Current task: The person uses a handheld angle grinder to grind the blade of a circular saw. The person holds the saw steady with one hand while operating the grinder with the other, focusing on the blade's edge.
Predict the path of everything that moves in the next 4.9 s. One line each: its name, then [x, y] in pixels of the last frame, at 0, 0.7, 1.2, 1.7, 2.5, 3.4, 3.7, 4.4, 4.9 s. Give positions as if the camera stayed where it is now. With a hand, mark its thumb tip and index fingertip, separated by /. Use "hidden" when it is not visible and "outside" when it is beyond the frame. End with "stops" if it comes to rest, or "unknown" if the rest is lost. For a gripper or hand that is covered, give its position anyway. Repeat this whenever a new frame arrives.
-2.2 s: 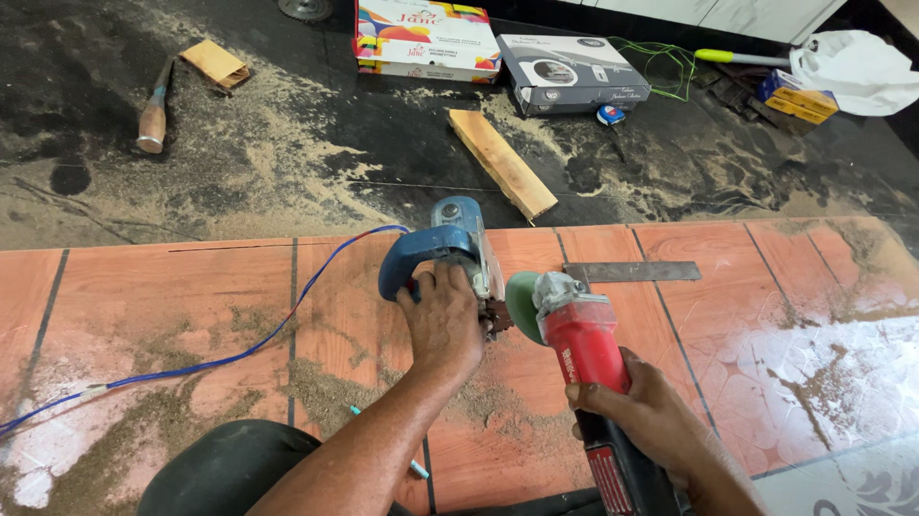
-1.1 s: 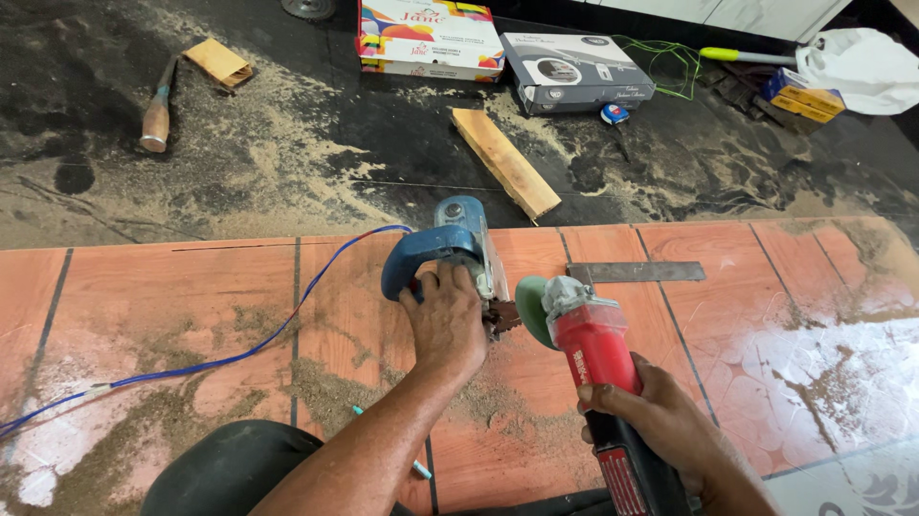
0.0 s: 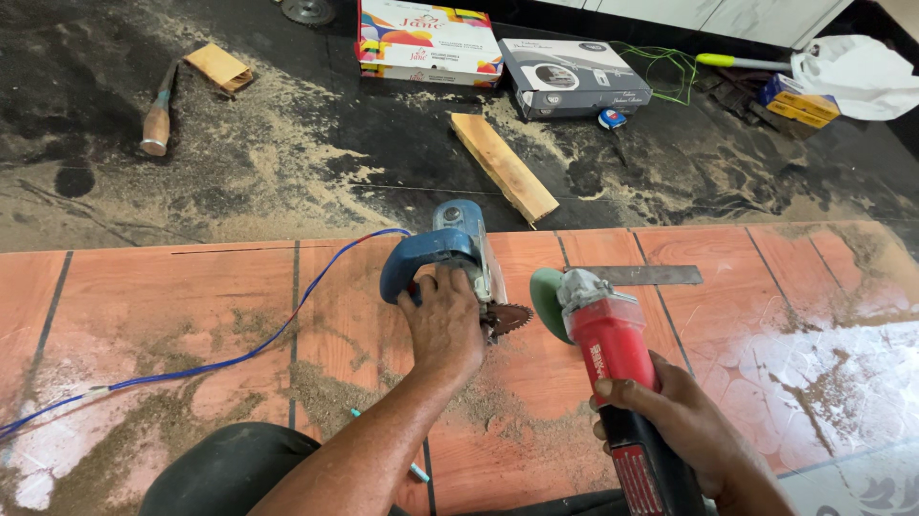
red and black angle grinder: [617, 358] [601, 362] [606, 362] [625, 381] [628, 377] [590, 357] [591, 358] [591, 357] [598, 354]
left hand: [478, 328]/[454, 278] [463, 321]/[454, 279] [477, 329]/[454, 271] [506, 314]/[464, 289] [493, 323]/[463, 289] [485, 327]/[460, 285] stops
right hand: [600, 376]/[605, 378] [582, 383]/[597, 384] [589, 386]/[595, 383] [620, 401]/[613, 405] [613, 391]/[611, 388] [570, 386]/[589, 377] [568, 382]/[587, 379] [574, 384]/[589, 378] [578, 377]/[591, 373]

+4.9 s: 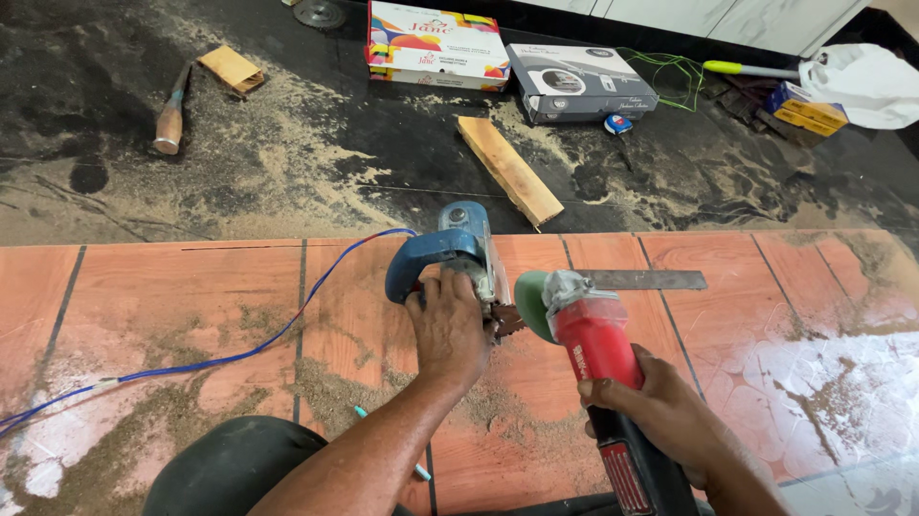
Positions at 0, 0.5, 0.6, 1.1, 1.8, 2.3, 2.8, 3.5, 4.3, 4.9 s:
red and black angle grinder: [602, 355] [593, 357] [594, 357] [622, 359] [599, 364] [599, 364] [603, 364] [600, 363] [631, 363] [612, 363]
left hand: [489, 328]/[465, 288] [489, 329]/[465, 287] [489, 329]/[467, 287] [489, 329]/[464, 283] [480, 328]/[463, 285] [484, 328]/[462, 285] [485, 328]/[462, 284] [486, 327]/[463, 283] [505, 309]/[457, 282] [498, 317]/[466, 289]
right hand: [581, 378]/[594, 374] [574, 383]/[589, 379] [575, 384]/[591, 380] [600, 372]/[612, 374] [580, 390]/[592, 387] [579, 390]/[590, 387] [586, 390]/[595, 387] [582, 389]/[593, 390] [611, 382]/[616, 380] [586, 384]/[600, 382]

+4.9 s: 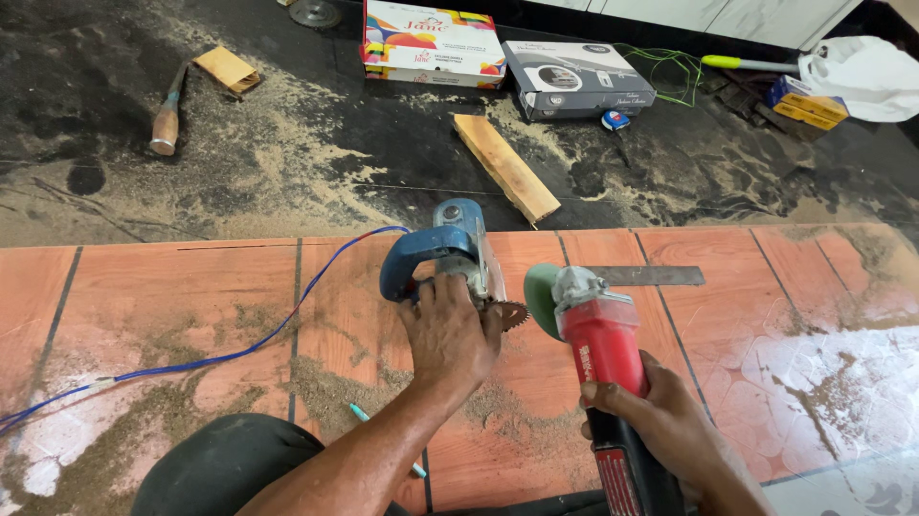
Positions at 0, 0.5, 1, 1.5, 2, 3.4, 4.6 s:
left hand: [493, 315]/[461, 287] [485, 331]/[455, 285] stops

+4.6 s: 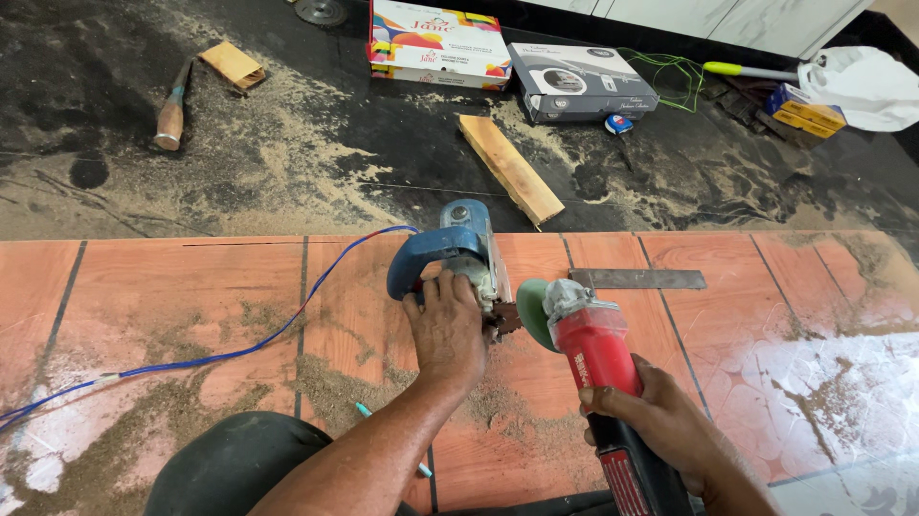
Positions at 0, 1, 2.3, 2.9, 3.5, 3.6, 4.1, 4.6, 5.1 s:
red and black angle grinder: [600, 363] [606, 363] [640, 367] [628, 361] [618, 358] [611, 357] [595, 361] stops
left hand: [486, 332]/[459, 287] [487, 330]/[460, 285] [509, 312]/[455, 283] [498, 309]/[460, 281] [491, 332]/[458, 283] stops
right hand: [585, 386]/[594, 384] [591, 385]/[596, 384] [624, 380]/[627, 390] [609, 382]/[610, 381] [596, 376]/[604, 378] [590, 377]/[600, 377] [574, 384]/[587, 379] stops

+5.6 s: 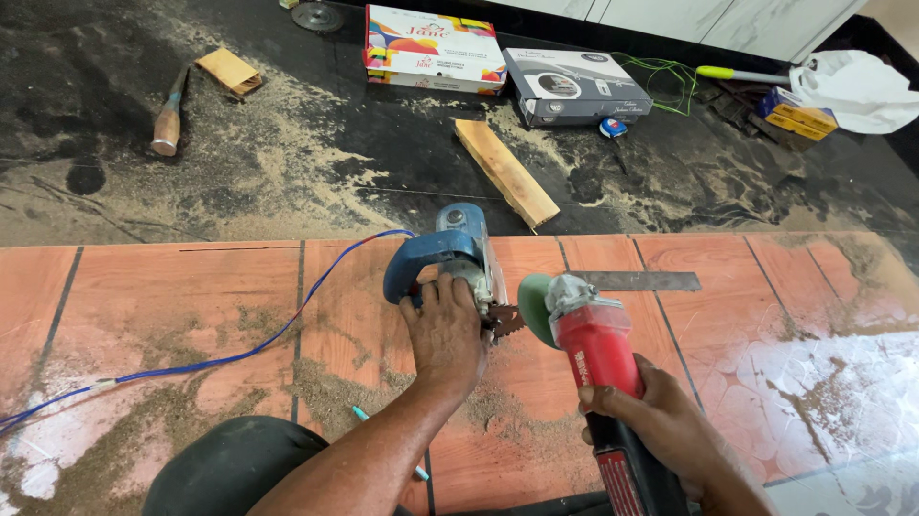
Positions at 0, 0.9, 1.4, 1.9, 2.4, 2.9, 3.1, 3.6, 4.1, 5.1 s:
red and black angle grinder: [600, 363] [592, 366] [610, 361] [595, 367] [597, 367] [602, 365] [618, 360] [599, 368] [599, 370] [627, 373]
left hand: [487, 337]/[455, 288] [485, 333]/[457, 289] [483, 336]/[455, 288] [481, 335]/[455, 285] [482, 335]/[455, 288] [481, 336]/[454, 285] [484, 335]/[454, 287] [483, 335]/[456, 286] [480, 334]/[455, 286] [515, 313]/[464, 283]
right hand: [582, 384]/[593, 384] [572, 392]/[585, 388] [590, 379]/[601, 379] [581, 390]/[589, 390] [580, 392]/[587, 390] [581, 385]/[593, 386] [598, 373]/[607, 375] [584, 391]/[592, 391] [580, 390]/[591, 391] [611, 391]/[613, 399]

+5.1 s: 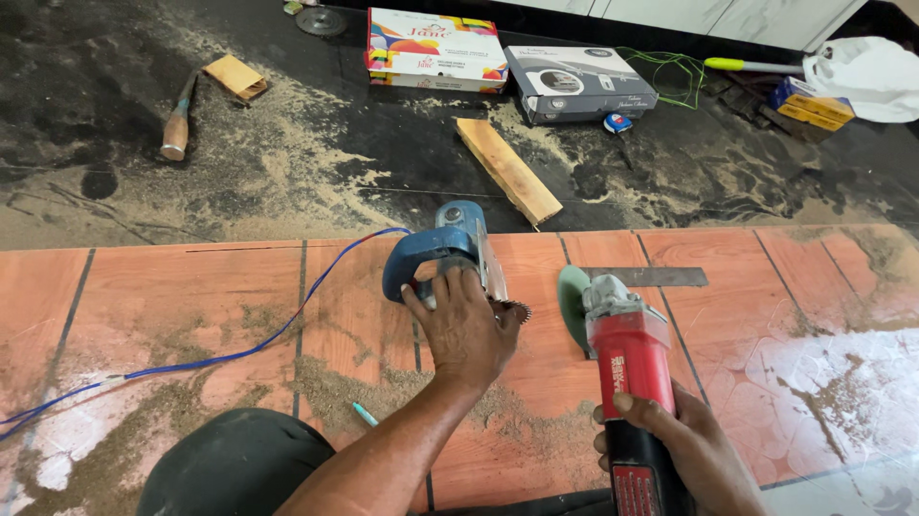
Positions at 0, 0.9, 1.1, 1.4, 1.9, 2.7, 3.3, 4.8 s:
red and black angle grinder: [635, 373] [645, 367] [638, 367] [623, 361] [621, 361] [621, 364] [599, 370] [594, 365]
left hand: [522, 313]/[471, 283] [500, 313]/[461, 276] [502, 313]/[463, 275] [503, 314]/[464, 275] [501, 313]/[465, 275] [499, 317]/[464, 273] [437, 266]/[423, 229] [449, 257]/[447, 230]
right hand: [619, 392]/[622, 399] [629, 389]/[629, 389] [619, 387]/[628, 397] [601, 381]/[609, 379] [592, 376]/[604, 374] [595, 380]/[608, 379] [576, 395]/[592, 388] [572, 392]/[585, 386]

